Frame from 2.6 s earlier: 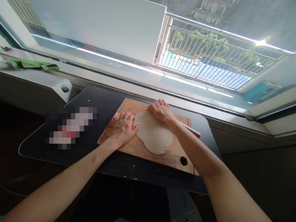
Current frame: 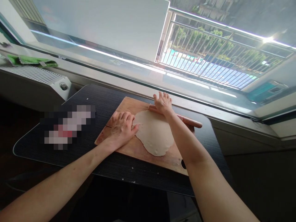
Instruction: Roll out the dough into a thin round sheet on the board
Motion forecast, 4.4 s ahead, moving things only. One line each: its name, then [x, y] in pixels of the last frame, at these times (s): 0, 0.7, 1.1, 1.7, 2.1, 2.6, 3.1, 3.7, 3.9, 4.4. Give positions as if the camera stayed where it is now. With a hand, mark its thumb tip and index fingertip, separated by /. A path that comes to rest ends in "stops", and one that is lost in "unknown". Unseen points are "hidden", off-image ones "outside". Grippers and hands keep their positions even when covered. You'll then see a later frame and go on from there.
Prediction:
flat round sheet of dough: [154, 132] [154, 133] [153, 131] [152, 130] [150, 117] [141, 123] [142, 124] [143, 135] stops
wooden rolling pin: [175, 116] [176, 122] [180, 116] [190, 129] [192, 129] [189, 125] [174, 121] [174, 128] [162, 126] [163, 123]
left hand: [137, 124]/[135, 120] [137, 124]/[135, 121] [144, 109]/[143, 111] [159, 117]/[155, 114] [150, 108]/[143, 106] [128, 119]/[127, 120] [137, 143]/[139, 138] [143, 138]/[140, 140] [131, 135]/[132, 135] [130, 138]/[133, 135]
right hand: [153, 97]/[157, 94] [149, 103]/[151, 100] [164, 103]/[165, 110] [185, 127]/[181, 121] [185, 127]/[180, 116] [184, 125]/[180, 119] [169, 123]/[167, 120] [167, 126]/[166, 127] [152, 120]/[153, 122] [137, 111]/[140, 106]

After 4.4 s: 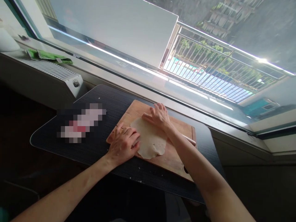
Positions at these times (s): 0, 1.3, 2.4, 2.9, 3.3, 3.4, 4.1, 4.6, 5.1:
flat round sheet of dough: [149, 138] [148, 139] [147, 139] [148, 140] [148, 139] [148, 137] [151, 136] [148, 134] [146, 129]
wooden rolling pin: [168, 129] [166, 124] [164, 125] [163, 129] [163, 125] [163, 122] [166, 118] [181, 127] [173, 126]
left hand: [138, 140]/[141, 137] [135, 142]/[137, 144] [135, 142]/[136, 144] [135, 143]/[135, 146] [135, 143]/[136, 145] [135, 142]/[136, 145] [135, 130]/[137, 129] [147, 120]/[143, 119] [142, 116]/[140, 117]
right hand: [145, 115]/[147, 111] [142, 112]/[142, 112] [134, 115]/[135, 108] [130, 117]/[131, 107] [133, 109]/[135, 105] [134, 108]/[137, 102] [155, 97]/[155, 102] [173, 125]/[170, 123] [162, 119]/[165, 115]

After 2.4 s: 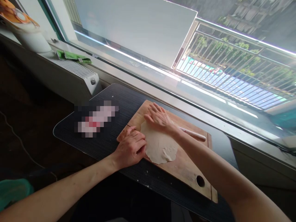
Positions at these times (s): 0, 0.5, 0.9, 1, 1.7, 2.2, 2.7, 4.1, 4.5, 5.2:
flat round sheet of dough: [158, 142] [159, 143] [159, 142] [159, 139] [163, 139] [159, 136] [157, 130] [156, 138] [157, 137] [156, 139]
wooden rolling pin: [177, 128] [176, 132] [175, 128] [176, 125] [179, 121] [196, 132] [186, 130] [173, 133] [174, 127] [168, 133]
left hand: [145, 143]/[146, 146] [145, 144]/[145, 147] [145, 144]/[146, 147] [145, 144]/[147, 146] [146, 131]/[148, 130] [158, 121]/[155, 120] [154, 116]/[151, 117] [144, 139]/[146, 138] stops
right hand: [146, 115]/[147, 108] [141, 117]/[143, 106] [145, 109]/[147, 105] [146, 108]/[149, 102] [168, 97]/[167, 103] [186, 129]/[183, 127] [175, 121]/[179, 118] [155, 110]/[157, 113] [155, 108]/[160, 107] [149, 108]/[156, 103]

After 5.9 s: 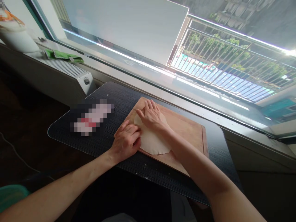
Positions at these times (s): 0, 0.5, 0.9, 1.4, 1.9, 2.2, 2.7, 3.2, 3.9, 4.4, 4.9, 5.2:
flat round sheet of dough: [152, 135] [153, 131] [154, 131] [154, 131] [153, 132] [154, 131] [151, 129] [152, 129] [158, 128] [162, 138] [163, 135] [163, 135]
wooden rolling pin: [160, 132] [166, 120] [166, 123] [170, 117] [164, 125] [169, 117] [183, 118] [179, 135] [187, 131] [180, 141] [176, 127] [175, 127]
left hand: [140, 135]/[145, 133] [140, 135]/[145, 133] [140, 135]/[144, 133] [140, 135]/[144, 132] [140, 135]/[145, 133] [141, 133]/[144, 131] [150, 112]/[146, 109] [148, 113]/[146, 112] [145, 124]/[145, 110] [151, 149]/[154, 147] stops
right hand: [141, 105]/[147, 98] [146, 102]/[152, 96] [146, 103]/[151, 95] [152, 100]/[154, 98] [147, 102]/[147, 100] [155, 96]/[161, 92] [173, 116]/[173, 112] [171, 134]/[170, 134] [180, 133]/[176, 128] [156, 127]/[155, 124] [153, 113]/[155, 112] [153, 110]/[156, 107]

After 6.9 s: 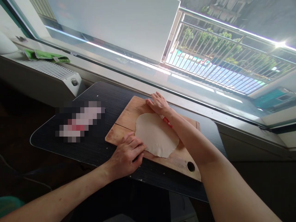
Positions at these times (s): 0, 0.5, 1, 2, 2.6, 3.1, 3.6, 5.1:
wooden rolling pin: [165, 119] [175, 121] [170, 127] [169, 127] [169, 131] [170, 129] [170, 130] [169, 120]
left hand: [142, 151]/[148, 148] [142, 151]/[148, 148] [142, 153]/[147, 149] [158, 119]/[156, 109] [158, 119]/[157, 109] [160, 118]/[158, 108] [159, 116]/[157, 106] [159, 108]/[158, 99]
right hand: [145, 101]/[148, 100] [155, 115]/[151, 113] [153, 114]/[151, 113] [168, 117]/[165, 113] [169, 119]/[166, 116] [167, 118]/[165, 113] [166, 118]/[167, 111] [168, 108]/[167, 105]

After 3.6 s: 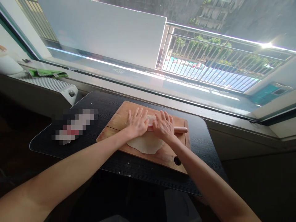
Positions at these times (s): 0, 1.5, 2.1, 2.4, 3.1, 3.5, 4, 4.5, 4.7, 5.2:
wooden rolling pin: [158, 128] [157, 120] [158, 121] [158, 123] [159, 117] [159, 118] [159, 117] [158, 116] [158, 122] [158, 120]
left hand: [146, 116]/[145, 108] [147, 109]/[145, 101] [146, 108]/[144, 101] [147, 110]/[146, 102] [147, 102]/[144, 97] [147, 104]/[145, 99] [146, 103]/[145, 97] [147, 101]/[144, 96] [148, 107]/[146, 101] [148, 104]/[146, 98]
right hand: [153, 117]/[155, 111] [155, 109]/[156, 107] [157, 110]/[157, 107] [157, 111]/[156, 110] [158, 103]/[159, 105] [158, 105]/[156, 107] [159, 104]/[158, 106] [160, 103]/[160, 105] [158, 109]/[157, 110] [158, 108]/[158, 109]

